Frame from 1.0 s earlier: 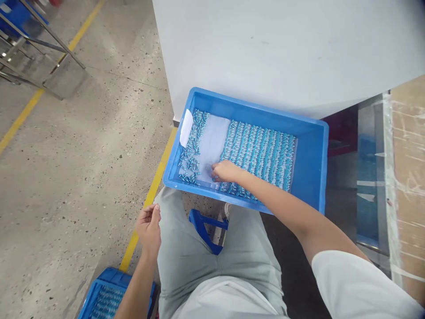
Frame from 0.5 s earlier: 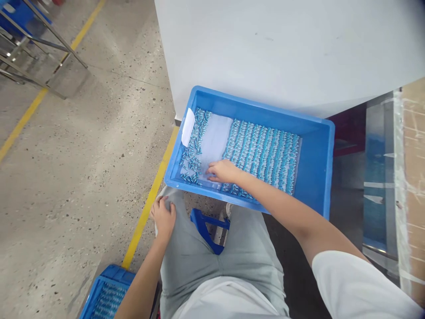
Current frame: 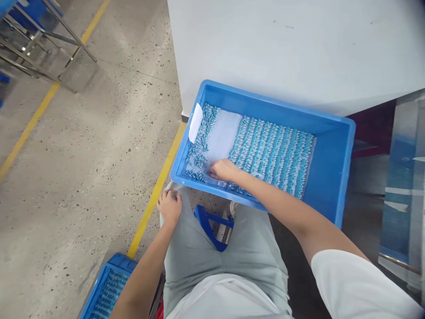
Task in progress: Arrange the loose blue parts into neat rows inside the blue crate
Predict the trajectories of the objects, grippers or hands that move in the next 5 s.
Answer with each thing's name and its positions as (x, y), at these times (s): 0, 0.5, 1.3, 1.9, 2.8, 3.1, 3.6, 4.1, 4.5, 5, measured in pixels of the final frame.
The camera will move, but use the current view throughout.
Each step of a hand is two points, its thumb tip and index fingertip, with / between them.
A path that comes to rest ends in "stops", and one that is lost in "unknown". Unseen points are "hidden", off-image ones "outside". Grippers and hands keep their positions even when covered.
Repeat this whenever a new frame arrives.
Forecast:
small blue part: (210, 171) (208, 169) (219, 176) (221, 176) hidden hidden hidden hidden hidden hidden
small blue part: hidden hidden hidden hidden (210, 169) (215, 166) (210, 172) (217, 181) stops
right hand: (209, 175)/(213, 171) (209, 173)/(210, 168) (222, 178)/(220, 177) (222, 180)/(223, 177) (209, 173)/(213, 169) (212, 172)/(215, 167) (210, 177)/(213, 173) (216, 185)/(218, 181) (223, 184)/(221, 182) (225, 183)/(220, 182)

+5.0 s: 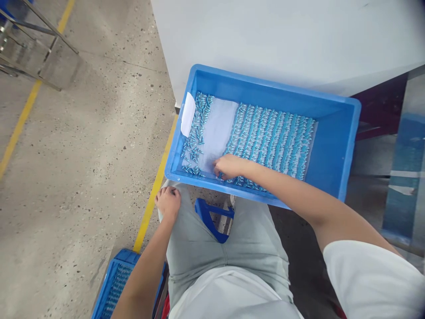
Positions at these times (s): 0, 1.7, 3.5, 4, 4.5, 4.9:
small blue part: hidden (203, 157) (223, 177) stops
left hand: (174, 191)/(175, 190) (173, 191)/(175, 191) (213, 177)/(213, 176) (214, 179)/(212, 176) stops
right hand: (223, 177)/(218, 175) (206, 159)/(205, 158) (223, 178)/(228, 174) stops

